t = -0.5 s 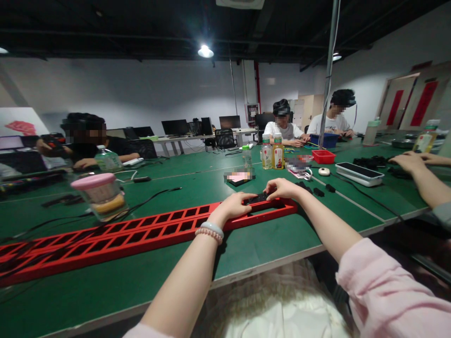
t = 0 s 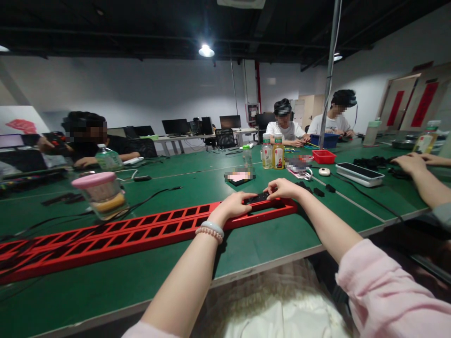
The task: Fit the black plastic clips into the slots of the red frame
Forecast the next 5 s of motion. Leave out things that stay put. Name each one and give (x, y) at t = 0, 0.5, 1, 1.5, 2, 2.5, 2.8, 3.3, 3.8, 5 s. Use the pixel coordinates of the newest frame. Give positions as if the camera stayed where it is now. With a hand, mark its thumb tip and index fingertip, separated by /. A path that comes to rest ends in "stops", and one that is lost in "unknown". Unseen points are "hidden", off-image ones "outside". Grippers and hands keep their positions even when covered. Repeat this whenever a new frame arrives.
black plastic clip: (301, 184) (301, 184) (301, 184) (301, 184) (300, 187) (300, 187) (300, 187) (300, 183) (260, 203) (253, 208)
left hand: (249, 208)/(257, 196) (249, 208)/(255, 192) (253, 208)/(249, 200) (255, 207)/(247, 202) (255, 207)/(247, 202) (254, 207)/(247, 205) (254, 207)/(247, 206) (252, 206)/(248, 204) (248, 205)/(250, 199) (248, 205)/(249, 198)
right hand: (270, 200)/(274, 196) (267, 198)/(268, 197) (271, 180)/(270, 181) (296, 186)/(294, 183) (306, 197)/(296, 184) (309, 197)/(299, 186) (308, 196)/(300, 187) (296, 190)/(295, 183) (261, 215)/(256, 202) (254, 218)/(251, 208)

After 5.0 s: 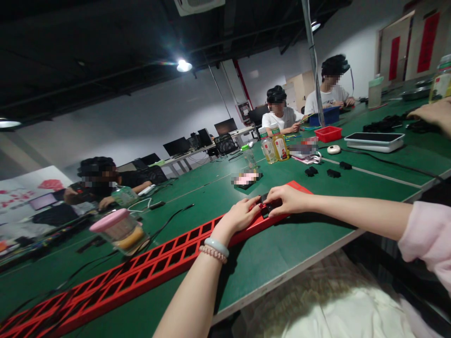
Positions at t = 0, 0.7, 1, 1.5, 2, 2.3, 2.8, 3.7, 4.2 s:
black plastic clip: (333, 173) (333, 173) (333, 173) (333, 173) (333, 173) (333, 173) (333, 173) (321, 174) (316, 176)
right hand: (270, 218)/(265, 208) (270, 218)/(268, 210) (271, 219)/(270, 212) (272, 223)/(273, 214) (274, 226)/(265, 216) (279, 195)/(275, 191) (334, 168)/(332, 159) (327, 184)/(315, 177) (319, 183)/(313, 175)

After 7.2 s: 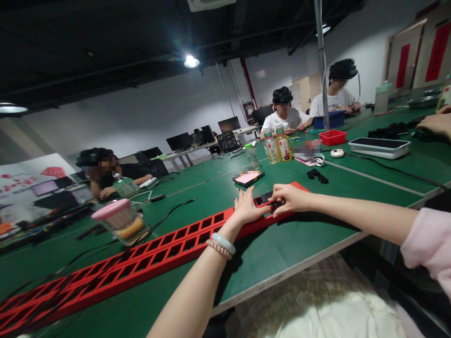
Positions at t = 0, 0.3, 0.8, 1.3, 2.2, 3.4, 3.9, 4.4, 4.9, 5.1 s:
right hand: (273, 219)/(272, 207) (273, 218)/(273, 208) (274, 219)/(273, 210) (276, 221)/(270, 211) (308, 177)/(303, 172) (310, 179)/(308, 176) stops

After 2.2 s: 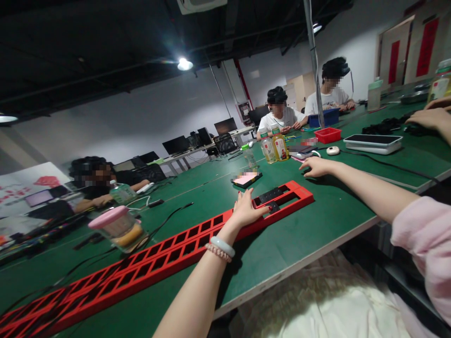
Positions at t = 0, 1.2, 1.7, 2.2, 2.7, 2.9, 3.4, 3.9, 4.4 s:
black plastic clip: (307, 172) (308, 172) hidden hidden hidden hidden (308, 171) (304, 169) (276, 198)
right hand: (305, 176)/(300, 171) (307, 177)/(305, 175) (308, 177)/(306, 175) (307, 177)/(306, 175) (307, 177)/(306, 175) (307, 177)/(306, 175) (307, 175)/(305, 173) (300, 175)/(297, 170) (282, 205)/(275, 197)

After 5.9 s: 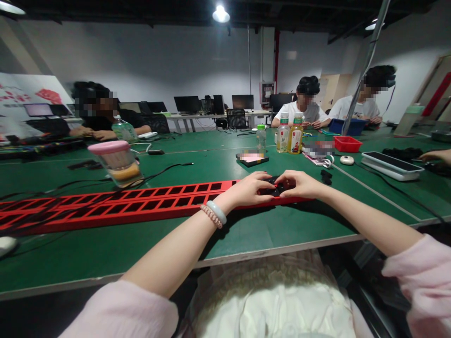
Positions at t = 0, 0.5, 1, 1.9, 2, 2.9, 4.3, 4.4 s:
black plastic clip: (326, 174) (326, 174) (326, 174) (326, 174) hidden hidden (300, 169) (295, 170)
right hand: (281, 198)/(276, 186) (283, 198)/(277, 187) (285, 199)/(279, 193) (286, 196)/(278, 187) (289, 187)/(282, 177) unknown

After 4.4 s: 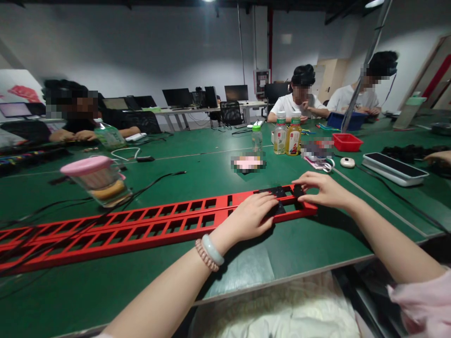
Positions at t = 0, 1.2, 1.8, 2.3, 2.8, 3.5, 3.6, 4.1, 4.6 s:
black plastic clip: (298, 191) (280, 195) (282, 195) (283, 196) (290, 198) (289, 198) stops
left hand: (274, 220)/(282, 205) (270, 233)/(280, 213) (270, 226)/(281, 212) (268, 225)/(283, 210) (272, 222)/(286, 210) (274, 219)/(286, 213) stops
right hand: (302, 201)/(292, 185) (283, 210)/(275, 191) (284, 210)/(275, 194) (284, 207)/(276, 194) (287, 205)/(282, 191) (287, 214)/(281, 196) (287, 214)/(280, 197) (287, 214)/(280, 200) (287, 214)/(280, 202)

